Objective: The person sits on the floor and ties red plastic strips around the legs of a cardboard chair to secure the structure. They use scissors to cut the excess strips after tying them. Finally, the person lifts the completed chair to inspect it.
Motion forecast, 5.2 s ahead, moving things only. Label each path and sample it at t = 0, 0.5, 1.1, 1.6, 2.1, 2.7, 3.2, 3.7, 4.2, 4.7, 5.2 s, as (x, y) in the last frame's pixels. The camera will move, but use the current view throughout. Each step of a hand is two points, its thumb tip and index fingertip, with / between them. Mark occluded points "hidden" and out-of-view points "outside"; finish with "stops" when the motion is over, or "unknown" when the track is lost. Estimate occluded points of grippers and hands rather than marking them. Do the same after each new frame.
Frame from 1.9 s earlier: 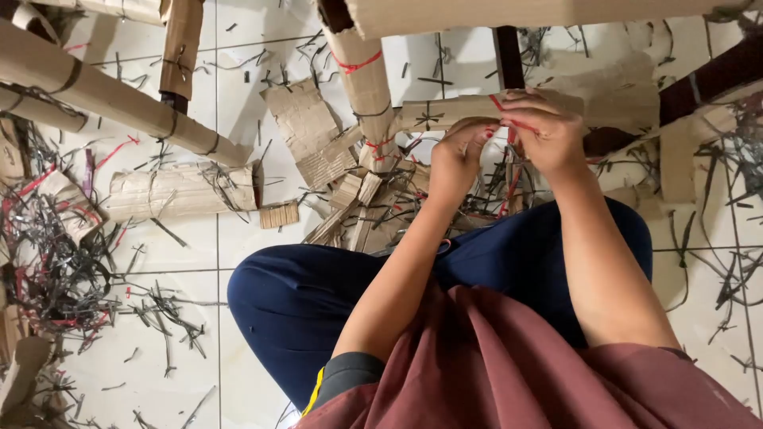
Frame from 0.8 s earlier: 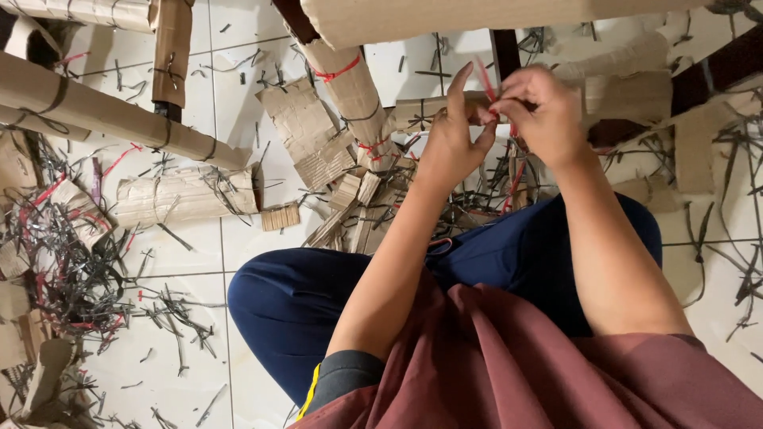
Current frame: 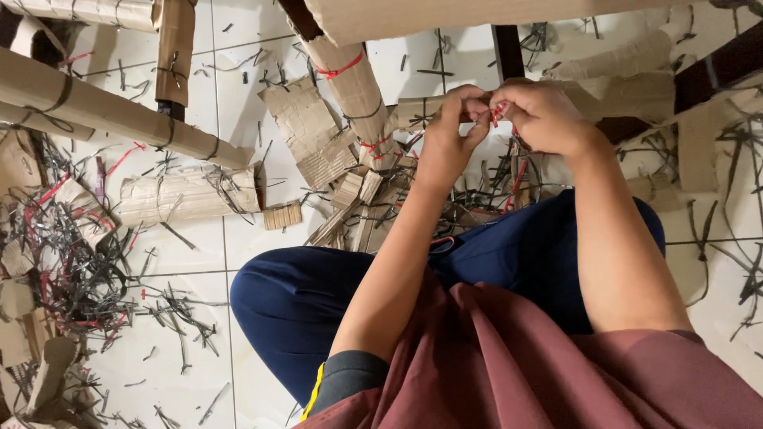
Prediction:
red plastic tying strip: (496, 113) (494, 119) (492, 108) (494, 99) (495, 94) (490, 98) (484, 105) (493, 101) (496, 98) (486, 109) (478, 111)
black-handled scissors: (441, 241) (441, 241) (441, 241) (441, 241) (441, 241) (441, 241) (441, 241) (441, 241) (441, 241) (441, 241) (429, 213)
left hand: (486, 120)/(479, 94) (489, 122)/(494, 115) (489, 125)/(492, 129) (485, 95)/(488, 99) (484, 97)/(492, 95) (480, 97)/(484, 94) (485, 116)/(466, 68) (479, 105)/(486, 95) (481, 117)/(486, 120) (457, 166)/(444, 178) (421, 217)/(420, 219)
right hand: (506, 107)/(491, 106) (502, 113)/(491, 107) (498, 73)/(487, 76) (505, 95)/(501, 96) (510, 80)/(496, 67) (495, 95)/(494, 93) (499, 99)/(488, 98) (500, 95)/(488, 97) (507, 80)/(498, 84) (497, 87)/(502, 77) (448, 221)/(443, 219)

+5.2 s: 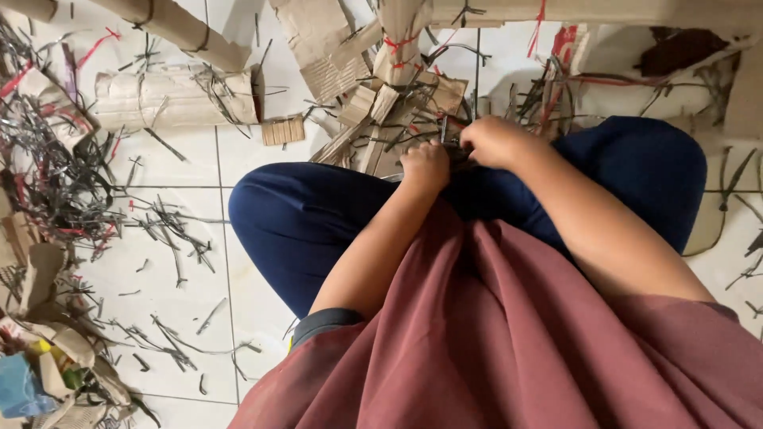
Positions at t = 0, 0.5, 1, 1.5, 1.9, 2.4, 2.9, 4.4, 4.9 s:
red plastic tying strip: (539, 17) (539, 17) (539, 17) (545, 1) outside outside (531, 1) stops
black-handled scissors: (451, 141) (465, 133) (590, 142) (596, 124) (598, 107) (572, 65) (553, 106) (514, 168) (511, 157)
left hand: (436, 148)/(434, 151) (452, 131)/(449, 125) (511, 68)/outside (541, 2)/outside outside outside outside (548, 227)/(525, 204) (529, 207)/(498, 195)
right hand: (469, 153)/(463, 150) (481, 146)/(480, 141) (601, 212)/(551, 194) (643, 152)/(539, 177) (644, 134)/(551, 152) (619, 81)/(531, 123) (575, 104)/(525, 148) (523, 179)/(534, 181) (548, 104)/(534, 107)

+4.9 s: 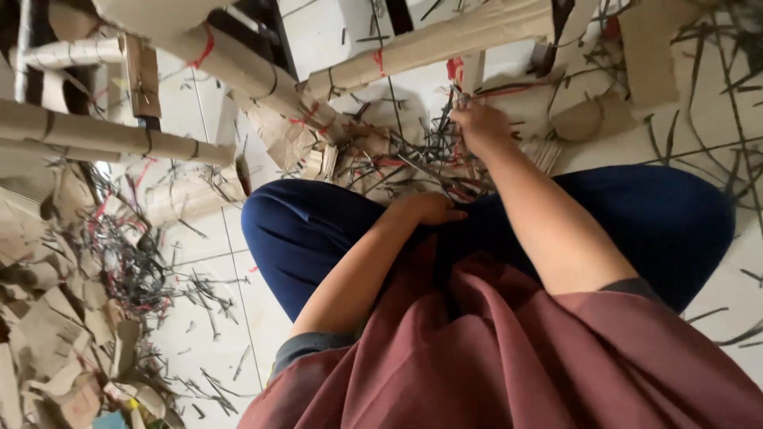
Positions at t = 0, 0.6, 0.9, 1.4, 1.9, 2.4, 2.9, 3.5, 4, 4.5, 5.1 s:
black-handled scissors: (439, 180) (439, 180) (439, 180) (439, 180) (422, 167) (488, 126) (494, 131) stops
loose red plastic strip: (458, 119) (459, 124) (459, 121) (453, 130) (411, 138) stops
left hand: (470, 216)/(452, 210) (452, 215)/(444, 200) (460, 224)/(442, 204) (472, 243)/(453, 226) (500, 247)/(479, 230) (493, 254)/(475, 235) (490, 244)/(469, 223) (461, 188)/(453, 182) (460, 159)/(453, 166) (466, 178)/(465, 147) (464, 197)/(466, 179)
right hand: (463, 122)/(455, 126) (467, 129)/(462, 121) (465, 115)/(467, 116) (470, 130)/(464, 123) (400, 164)/(399, 155) (472, 149)/(471, 137) (433, 155)/(434, 152) (476, 141)/(480, 141) (489, 162)/(485, 164) (554, 147)/(556, 134) (677, 119)/(688, 116)

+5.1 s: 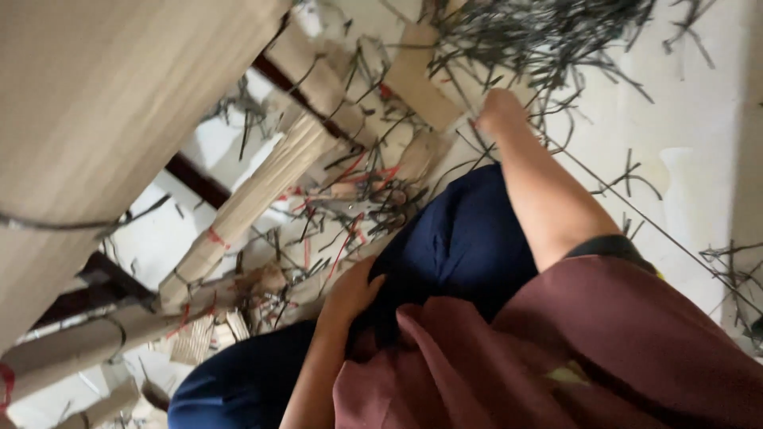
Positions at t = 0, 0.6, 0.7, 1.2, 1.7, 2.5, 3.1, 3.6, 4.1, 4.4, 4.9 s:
black plastic tying strip: (483, 119) (445, 174) (406, 201) (292, 180) (271, 201) (292, 182) (293, 170) (312, 147) (298, 170) (297, 171) (289, 172)
left hand: (384, 274)/(375, 256) (381, 260)/(379, 238) (372, 257)/(368, 237) (314, 211)/(310, 196) (291, 208)/(292, 195) (316, 189)/(329, 196) (329, 175)/(337, 173) (329, 185)/(331, 176) (300, 197)/(306, 185) (295, 189)/(299, 176) (307, 178)/(270, 154)
right hand: (482, 115)/(486, 109) (447, 165)/(449, 158) (418, 179)/(420, 172) (303, 189)/(306, 182) (264, 199)/(246, 193) (296, 192)/(262, 170) (288, 190)/(293, 180) (329, 149)/(316, 151) (320, 176)/(305, 177) (336, 175)/(301, 173) (292, 193)/(298, 204)

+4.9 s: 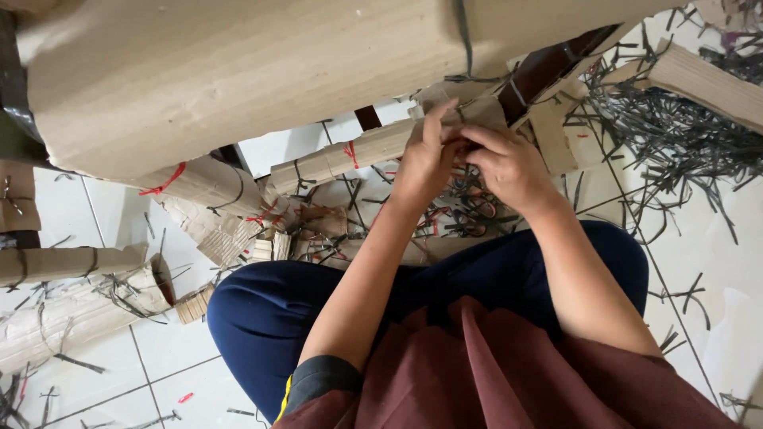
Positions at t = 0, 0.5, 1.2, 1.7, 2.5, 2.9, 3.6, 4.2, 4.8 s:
left hand: (459, 140)/(453, 101) (461, 152)/(427, 94) (454, 149)/(421, 100) (470, 147)/(476, 142) (458, 160)/(469, 165) (457, 117)/(443, 109) (443, 118)/(439, 119) (453, 119)/(456, 106) (467, 133)/(457, 125)
right hand: (465, 142)/(461, 155) (477, 127)/(474, 131) (476, 127)/(463, 133) (482, 132)/(471, 139) (461, 101)/(450, 95) (480, 130)/(473, 128) (466, 140)/(473, 150) (464, 140)/(471, 156) (460, 135)/(467, 148)

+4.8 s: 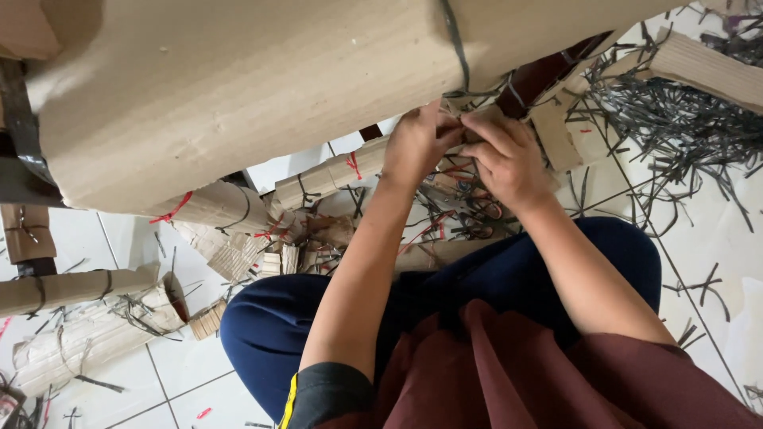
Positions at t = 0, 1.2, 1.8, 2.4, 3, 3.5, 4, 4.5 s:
left hand: (469, 139)/(460, 130) (466, 136)/(440, 105) (466, 129)/(463, 121) (458, 135)/(445, 119) (444, 123)/(450, 109) (443, 129)/(442, 132) (444, 158)/(436, 164) (433, 179)/(431, 156)
right hand: (463, 142)/(471, 154) (471, 128)/(469, 125) (467, 133)/(469, 131) (465, 131)/(462, 126) (473, 145)/(470, 144) (465, 199)/(457, 208) (476, 213)/(472, 224) (466, 212)/(473, 204)

